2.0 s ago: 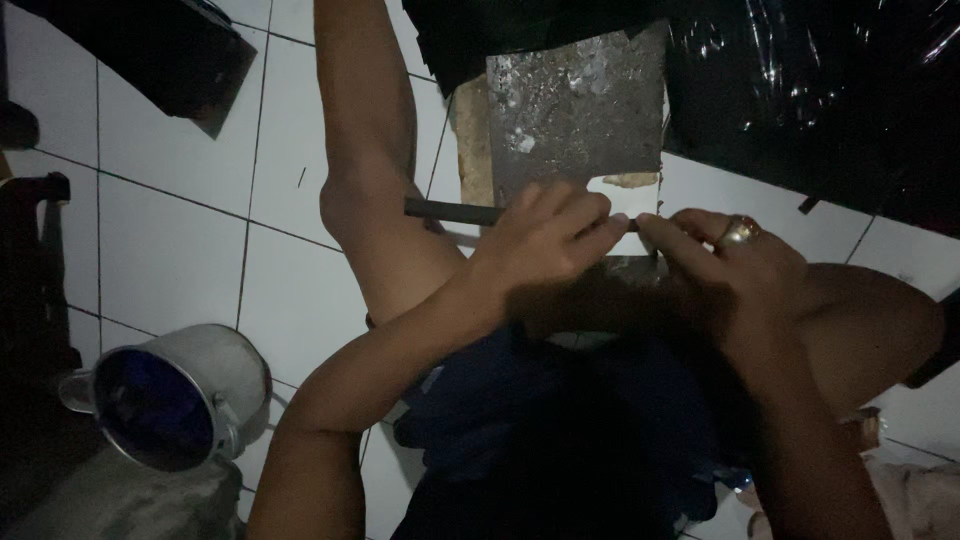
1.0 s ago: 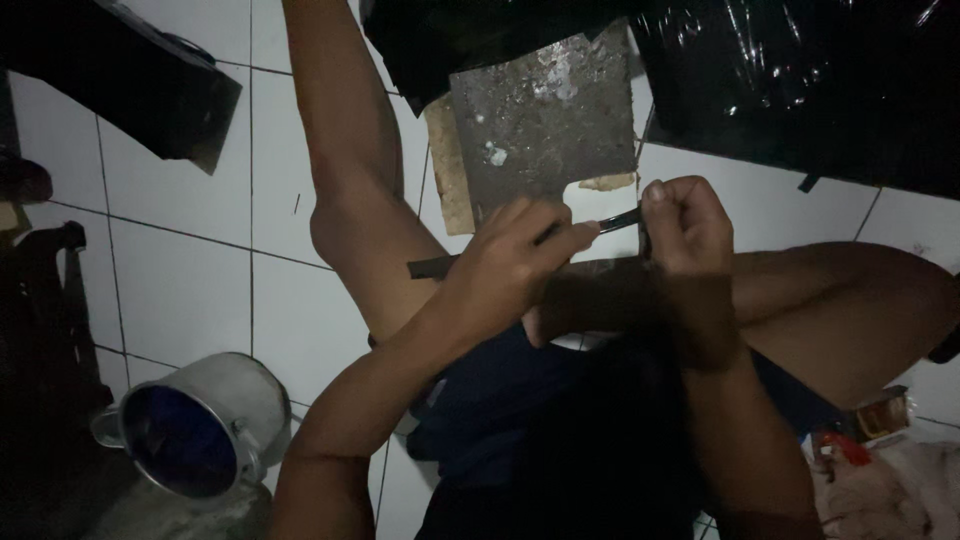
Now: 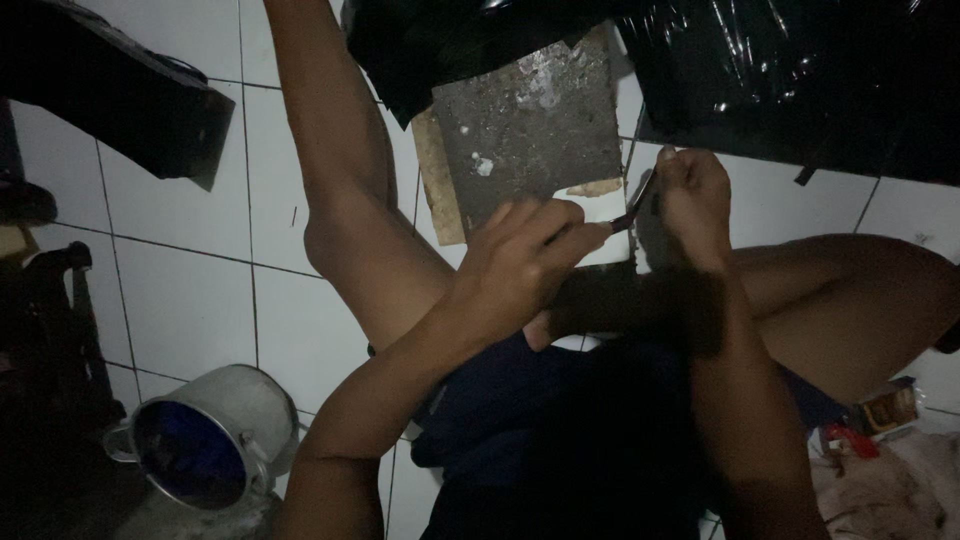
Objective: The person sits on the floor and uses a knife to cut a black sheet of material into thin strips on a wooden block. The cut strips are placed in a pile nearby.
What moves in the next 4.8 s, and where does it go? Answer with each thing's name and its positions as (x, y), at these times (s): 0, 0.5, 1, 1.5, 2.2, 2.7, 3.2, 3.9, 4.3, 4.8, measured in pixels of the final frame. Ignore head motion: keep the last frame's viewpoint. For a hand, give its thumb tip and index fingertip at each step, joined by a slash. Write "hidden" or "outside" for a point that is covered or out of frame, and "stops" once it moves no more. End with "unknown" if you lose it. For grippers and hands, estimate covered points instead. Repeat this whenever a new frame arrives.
black plastic strip: (630, 213) (640, 202) (660, 190) hidden hidden hidden hidden hidden hidden hidden
black plastic strip: hidden hidden hidden hidden hidden hidden outside (530, 255) (576, 247) (584, 254)
left hand: (578, 248)/(602, 232) (579, 245)/(604, 231) (597, 254)/(634, 224) (580, 240)/(598, 202) outside outside outside (508, 250)/(529, 225) (564, 262)/(568, 231) (575, 266)/(581, 243)
right hand: (669, 150)/(662, 168) (680, 143)/(674, 159) (711, 141)/(702, 152) outside (812, 114)/(819, 110) (760, 167)/(757, 161) (717, 182)/(717, 179) (675, 219)/(679, 189) (614, 253)/(612, 219) (625, 259)/(614, 241)

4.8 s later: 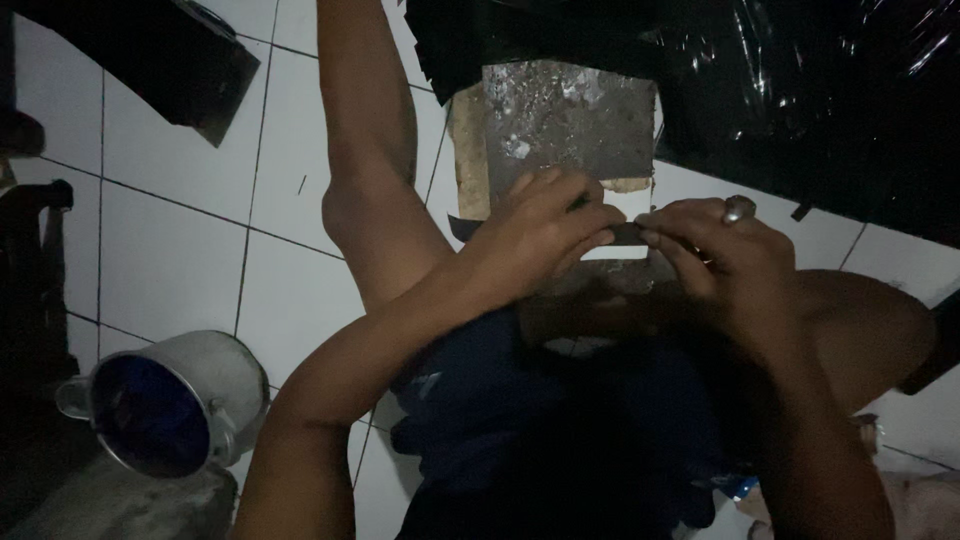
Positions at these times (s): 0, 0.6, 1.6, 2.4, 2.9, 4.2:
black plastic strip: (618, 234) (625, 243) (648, 237) (668, 235) (679, 225) hidden
left hand: (608, 244)/(617, 223) (592, 271)/(622, 239) (596, 258)/(628, 237) (610, 264)/(643, 238) (632, 262)/(662, 237) (515, 254)/(564, 207)
right hand: (655, 242)/(647, 225) (678, 278)/(645, 239) (688, 198)/(674, 222) (725, 202)/(705, 216) (720, 194)/(705, 211) (657, 246)/(654, 216)

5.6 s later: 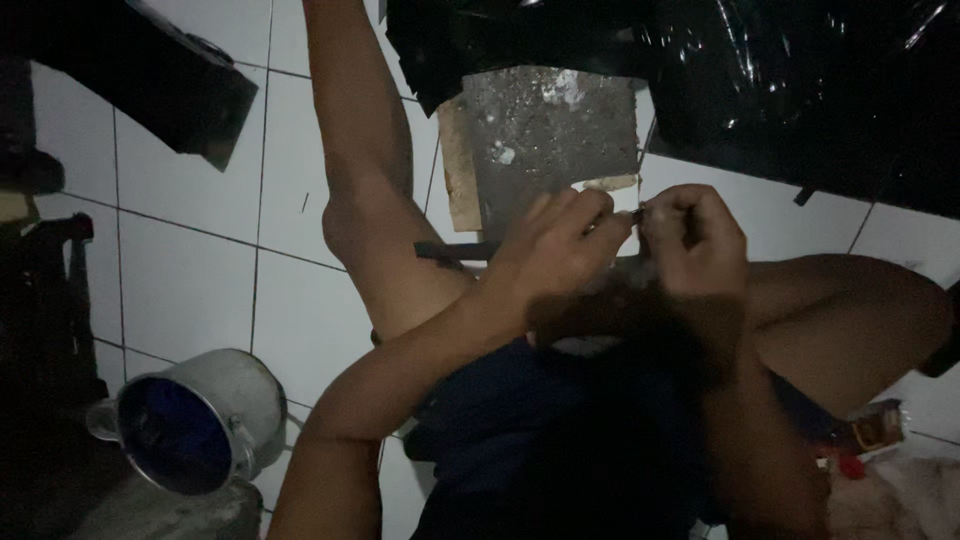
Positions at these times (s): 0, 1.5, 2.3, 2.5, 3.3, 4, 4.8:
black plastic strip: (487, 251) (643, 220) (654, 206) (664, 200) hidden hidden hidden
black plastic strip: hidden hidden hidden hidden hidden (580, 115) (466, 246)
left hand: (607, 248)/(627, 219) (585, 256)/(618, 229) (592, 251)/(626, 225) (605, 246)/(645, 220) (605, 241)/(623, 220) (520, 137)/(559, 95) (590, 251)/(601, 221)
right hand: (656, 207)/(650, 209) (681, 162)/(678, 182) (687, 162)/(684, 177) (702, 167)/(693, 179) (957, 75)/(952, 63) (767, 127)/(773, 112) (630, 246)/(625, 224)

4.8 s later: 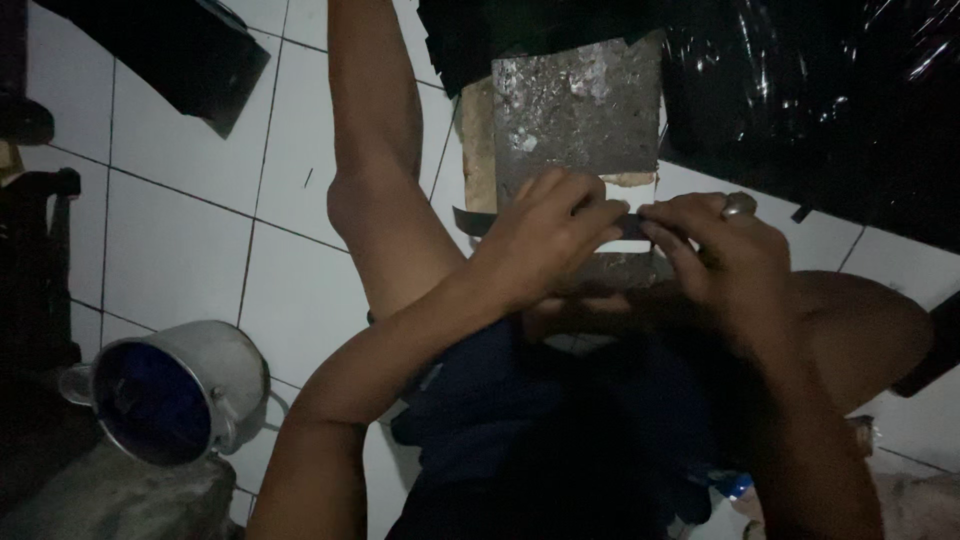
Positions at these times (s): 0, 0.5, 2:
black plastic strip: (486, 225) (489, 221) (653, 225)
left hand: (613, 237)/(626, 207) (599, 256)/(625, 227) (592, 254)/(627, 228)
right hand: (652, 235)/(649, 213) (653, 281)/(651, 226) (703, 179)/(697, 195)

